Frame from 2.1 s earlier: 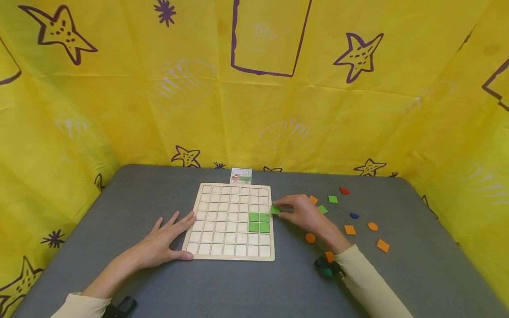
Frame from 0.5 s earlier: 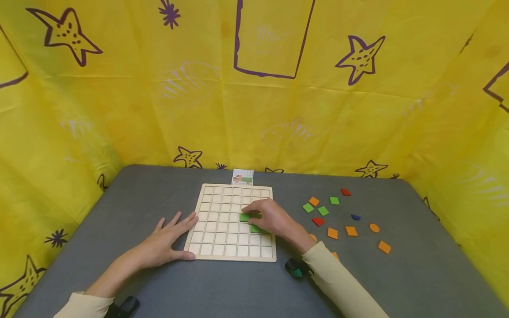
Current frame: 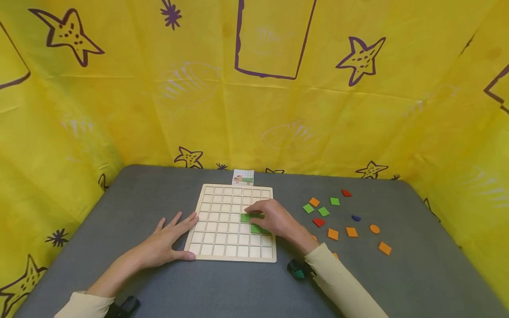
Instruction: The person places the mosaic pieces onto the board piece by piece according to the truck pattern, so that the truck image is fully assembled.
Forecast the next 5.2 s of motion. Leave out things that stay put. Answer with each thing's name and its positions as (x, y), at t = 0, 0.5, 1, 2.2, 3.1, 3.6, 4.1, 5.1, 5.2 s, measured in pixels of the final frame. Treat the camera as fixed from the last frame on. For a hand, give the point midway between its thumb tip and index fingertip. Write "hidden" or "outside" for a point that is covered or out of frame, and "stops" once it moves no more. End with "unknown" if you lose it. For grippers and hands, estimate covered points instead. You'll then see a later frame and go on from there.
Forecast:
green square tile: (324, 212) (324, 212) (324, 212) (324, 212) (325, 212) (318, 211) (308, 209) (272, 211) (266, 211)
right hand: (244, 219) (263, 215) (285, 211) (320, 213) (323, 213) (317, 212) (308, 210) (268, 213) (263, 213)

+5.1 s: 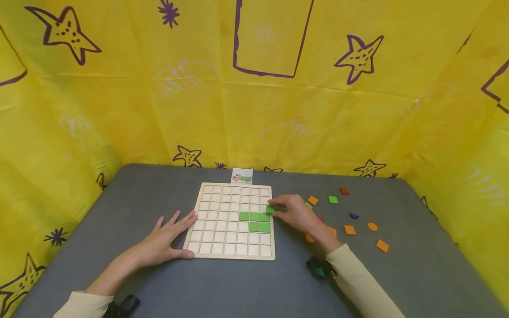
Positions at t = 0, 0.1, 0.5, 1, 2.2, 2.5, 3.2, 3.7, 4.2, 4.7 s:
green square tile: (270, 209) (265, 209) (251, 210) (238, 215) (233, 215) stops
right hand: (267, 211) (262, 211) (246, 213) (234, 217) (230, 218) (236, 216) (266, 208) (289, 207) (303, 205) (304, 210)

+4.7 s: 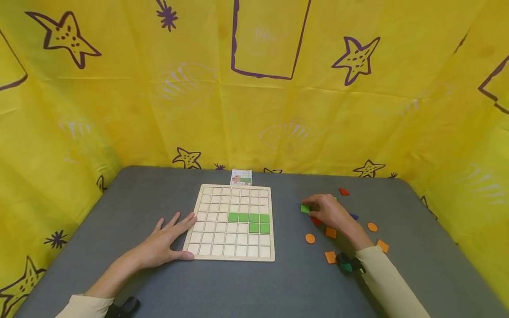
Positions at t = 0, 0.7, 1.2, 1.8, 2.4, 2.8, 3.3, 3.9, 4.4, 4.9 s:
green square tile: (305, 208) (303, 210) (291, 212) (276, 214) (261, 218) (251, 223) (242, 226) stops
right hand: (304, 210) (301, 212) (289, 214) (274, 217) (258, 221) (248, 225) (238, 229) (239, 230) (240, 230) (254, 223)

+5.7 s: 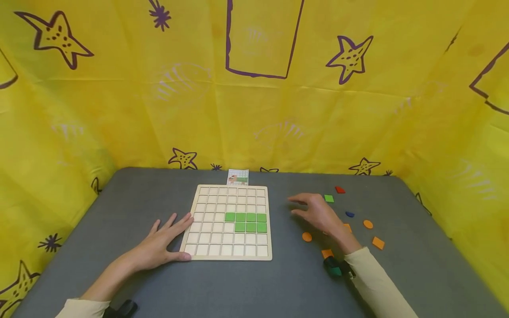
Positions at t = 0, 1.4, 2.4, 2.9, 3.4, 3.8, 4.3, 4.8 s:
green square tile: (329, 199) (329, 199) (315, 204) (300, 208) (289, 207) (279, 208) (262, 212) (246, 217)
right hand: (287, 208) (328, 200) (314, 205) (299, 209) (287, 209) (277, 210) (258, 215) (241, 221)

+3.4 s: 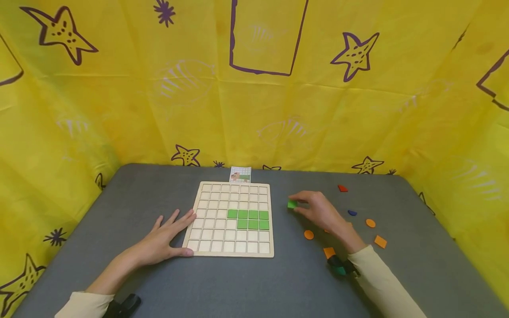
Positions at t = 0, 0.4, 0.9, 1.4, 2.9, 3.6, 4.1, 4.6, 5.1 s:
green square tile: (292, 205) (282, 205) (265, 210) (249, 214) (231, 223) stops
right hand: (290, 206) (279, 208) (261, 212) (244, 218) (226, 226) (226, 226) (227, 226) (229, 226) (247, 224)

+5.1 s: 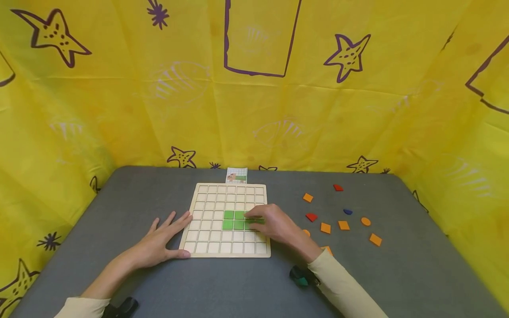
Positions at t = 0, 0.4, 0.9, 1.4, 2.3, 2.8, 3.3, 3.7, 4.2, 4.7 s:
orange square tile: (325, 228) (325, 228) (325, 228) (325, 228) (326, 227) (324, 225) (312, 220) (302, 218) (284, 218) (269, 216)
right hand: (244, 224) (261, 222) (286, 217) (311, 218) (323, 228) (322, 227) (311, 221) (299, 220) (281, 219) (266, 218)

